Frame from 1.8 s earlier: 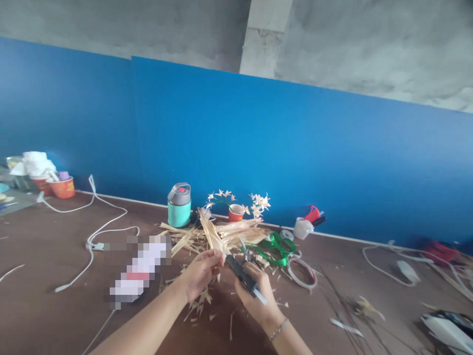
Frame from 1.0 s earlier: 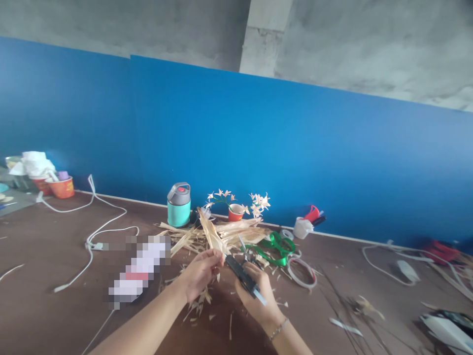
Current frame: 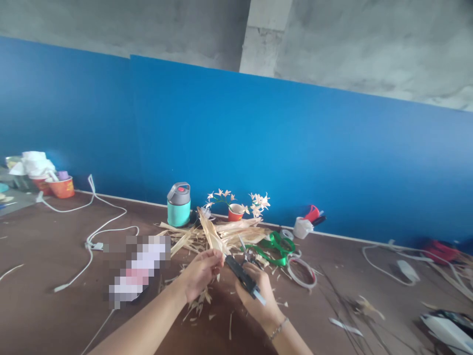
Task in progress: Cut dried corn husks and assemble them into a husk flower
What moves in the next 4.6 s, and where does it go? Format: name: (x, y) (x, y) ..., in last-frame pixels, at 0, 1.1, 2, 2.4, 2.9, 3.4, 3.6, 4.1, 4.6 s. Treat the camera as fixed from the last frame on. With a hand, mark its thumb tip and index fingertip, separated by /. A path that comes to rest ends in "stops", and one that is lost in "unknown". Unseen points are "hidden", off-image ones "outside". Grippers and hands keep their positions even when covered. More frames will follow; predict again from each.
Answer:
black hot glue gun: (242, 275) (243, 275) (242, 275) (246, 273) (246, 286) (301, 278) (305, 288) stops
small corn husk flower: (221, 260) (221, 261) (221, 260) (222, 260) (216, 254) (213, 250) (212, 250) (213, 249) (218, 253)
left hand: (223, 254)/(222, 260) (224, 255)/(221, 260) (224, 255)/(221, 260) (223, 260)/(219, 264) (217, 251)/(216, 256) (212, 242)/(212, 246) (212, 244)/(211, 248) (214, 245)/(211, 253) (215, 247)/(213, 249)
right hand: (240, 281)/(238, 286) (240, 281)/(239, 287) (240, 281)/(238, 286) (237, 277)/(237, 283) (247, 289)/(251, 293) (313, 290)/(308, 280) (270, 267)/(265, 269) (224, 275)/(221, 276) (229, 257)/(221, 256)

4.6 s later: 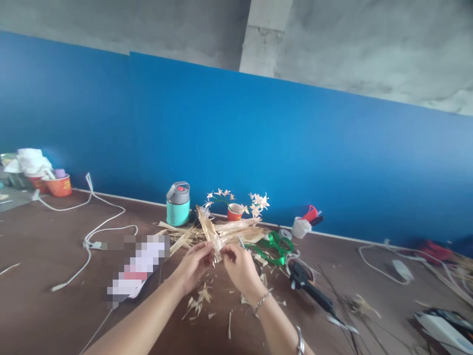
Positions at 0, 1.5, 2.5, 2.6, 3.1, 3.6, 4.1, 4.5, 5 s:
right hand: (229, 257)/(220, 255) (304, 316)/(289, 314) (232, 246)/(227, 241) (234, 244)/(226, 241) (232, 240)/(234, 244) (231, 241)/(233, 246) (228, 243)/(229, 246) (225, 248)/(225, 250) (226, 250)/(225, 250)

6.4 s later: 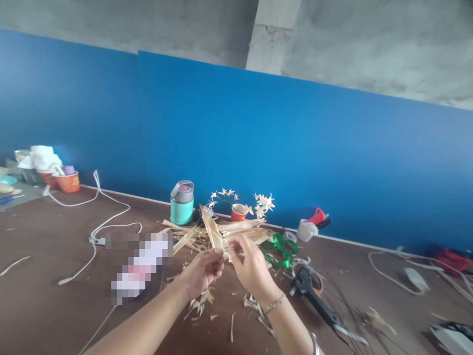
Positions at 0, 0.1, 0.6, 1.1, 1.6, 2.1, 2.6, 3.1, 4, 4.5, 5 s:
left hand: (224, 251)/(222, 257) (224, 252)/(222, 257) (225, 253)/(221, 259) (224, 254)/(221, 261) (224, 255)/(221, 260) (224, 255)/(221, 261) (224, 257)/(220, 261) (224, 257)/(221, 260) (223, 252)/(219, 258) (213, 252)/(217, 253) (217, 255)/(220, 257)
right hand: (234, 250)/(229, 245) (234, 251)/(229, 245) (235, 251)/(230, 244) (235, 252)/(229, 244) (235, 253)/(230, 244) (233, 254)/(229, 243) (233, 253)/(229, 243) (233, 253)/(230, 243) (233, 249)/(234, 240) (232, 254)/(233, 250) (231, 253)/(231, 260)

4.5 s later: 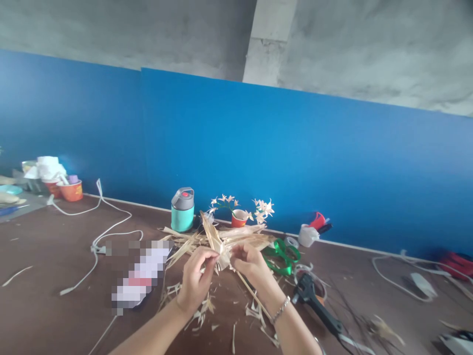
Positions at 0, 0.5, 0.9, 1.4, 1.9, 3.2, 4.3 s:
right hand: (233, 261)/(233, 257) (232, 260)/(231, 267) (233, 259)/(232, 267) (231, 259)/(230, 269) (229, 257)/(229, 266) (223, 261)/(225, 274) (225, 264)/(225, 276)

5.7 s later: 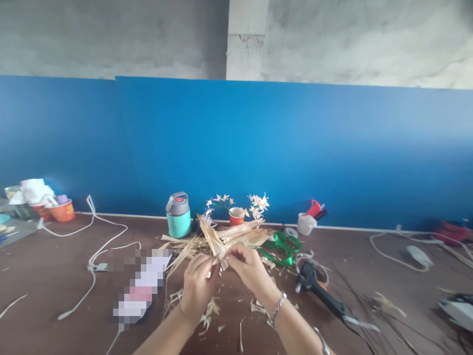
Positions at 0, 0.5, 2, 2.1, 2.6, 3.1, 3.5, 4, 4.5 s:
small corn husk flower: (222, 260) (223, 261) (224, 260) (225, 260) (227, 261) stops
left hand: (218, 262)/(221, 268) (217, 262)/(219, 274) (220, 268)/(224, 274) (218, 265)/(223, 270) (225, 266)/(226, 267) (234, 276)/(235, 277) (226, 267)/(229, 270) (226, 269)/(230, 272) (224, 271)/(229, 274)
right hand: (228, 258)/(224, 261) (229, 258)/(226, 260) (228, 251)/(227, 261) (229, 249)/(231, 262) (232, 257)/(232, 265) (234, 260)/(230, 261) (233, 254)/(233, 263) (234, 259)/(236, 267) (233, 262)/(232, 268)

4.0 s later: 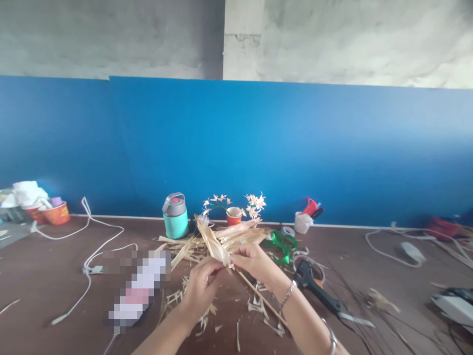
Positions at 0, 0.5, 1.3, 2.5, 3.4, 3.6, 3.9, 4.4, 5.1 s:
left hand: (223, 269)/(227, 272) (222, 271)/(226, 273) (216, 265)/(219, 269) (231, 277)/(238, 282) (221, 266)/(225, 272) (220, 264)/(222, 269) (219, 263)/(220, 267) (219, 262)/(219, 268) (223, 271)/(224, 277)
right hand: (231, 259)/(233, 267) (230, 261)/(229, 268) (224, 268)/(227, 273) (232, 272)/(230, 270) (233, 249)/(237, 255) (234, 245)/(232, 254) (233, 252)/(239, 255) (223, 261)/(225, 267) (231, 267)/(228, 270)

